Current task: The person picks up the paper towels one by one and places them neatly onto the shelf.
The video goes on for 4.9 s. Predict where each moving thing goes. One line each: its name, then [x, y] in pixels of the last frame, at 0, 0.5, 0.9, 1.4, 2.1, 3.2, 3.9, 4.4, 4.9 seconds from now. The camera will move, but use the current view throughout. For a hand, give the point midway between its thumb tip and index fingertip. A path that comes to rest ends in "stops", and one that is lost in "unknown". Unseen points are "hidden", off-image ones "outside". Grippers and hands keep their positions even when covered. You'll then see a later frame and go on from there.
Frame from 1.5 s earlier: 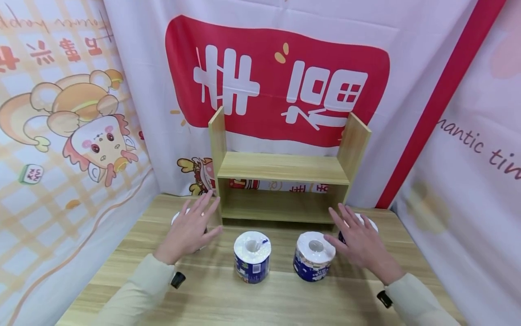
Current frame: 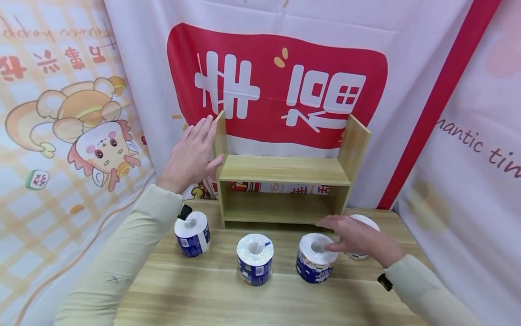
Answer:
blue-wrapped paper roll: [316, 258] [316, 258] [316, 258] [315, 258] [315, 258] [314, 257] [313, 254] [309, 240] [299, 222]
left hand: [216, 141] [217, 132] [219, 131] [218, 134] [216, 136] unknown
right hand: [316, 237] [314, 247] [313, 253] [312, 258] [310, 260] [311, 259] [311, 255] [305, 241] [295, 223]

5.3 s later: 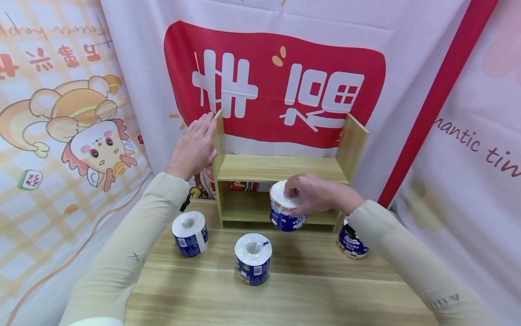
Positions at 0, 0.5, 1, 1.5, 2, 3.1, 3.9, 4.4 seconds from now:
blue-wrapped paper roll: [288, 206] [276, 190] [264, 172] [254, 154] [248, 152] [246, 159] stops
right hand: [284, 207] [272, 190] [261, 174] [249, 156] [242, 150] [239, 157] [239, 154] [249, 152]

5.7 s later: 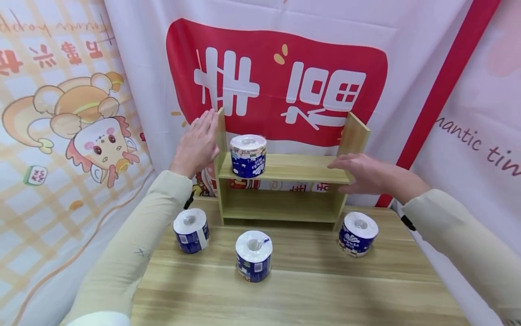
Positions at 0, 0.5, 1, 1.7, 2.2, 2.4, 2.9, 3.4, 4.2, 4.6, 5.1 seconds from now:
right hand: [328, 182] [345, 195] [351, 210] [354, 227] [357, 232] [358, 234] [356, 237] [354, 239] [352, 236] stops

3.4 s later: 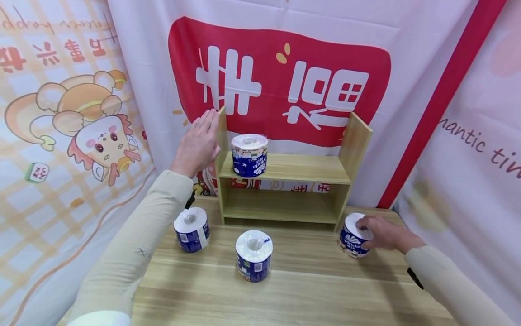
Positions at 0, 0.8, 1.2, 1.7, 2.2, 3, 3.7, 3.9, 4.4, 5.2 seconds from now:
blue-wrapped paper roll: [357, 235] [357, 235] [357, 236] [358, 234] [360, 233] [347, 218] [341, 193] [338, 185] [331, 167] [327, 154]
right hand: [355, 240] [353, 237] [353, 236] [355, 235] [355, 233] [345, 216] [338, 191] [336, 183] [328, 165] [323, 151]

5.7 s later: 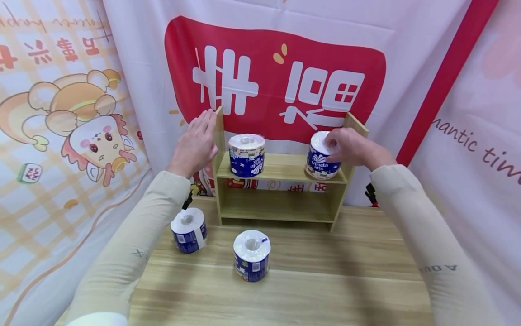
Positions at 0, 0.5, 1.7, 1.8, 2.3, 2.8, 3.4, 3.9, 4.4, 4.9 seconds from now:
right hand: [320, 153] [319, 154] [319, 150] [318, 150] [310, 153] [299, 164] [283, 186] [272, 208] [263, 227] [255, 241]

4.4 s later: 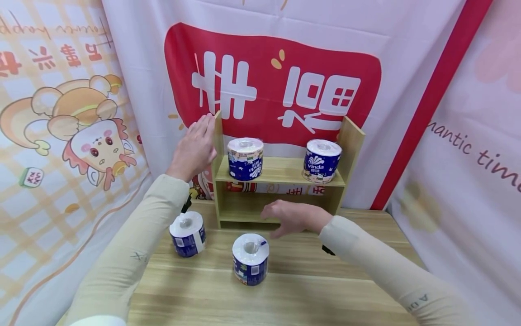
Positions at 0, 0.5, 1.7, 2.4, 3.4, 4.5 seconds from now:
blue-wrapped paper roll: [251, 259] [251, 259] [250, 259] [249, 258] [251, 260] [264, 251]
right hand: [261, 229] [254, 243] [251, 264] [247, 262] [251, 261] [263, 252]

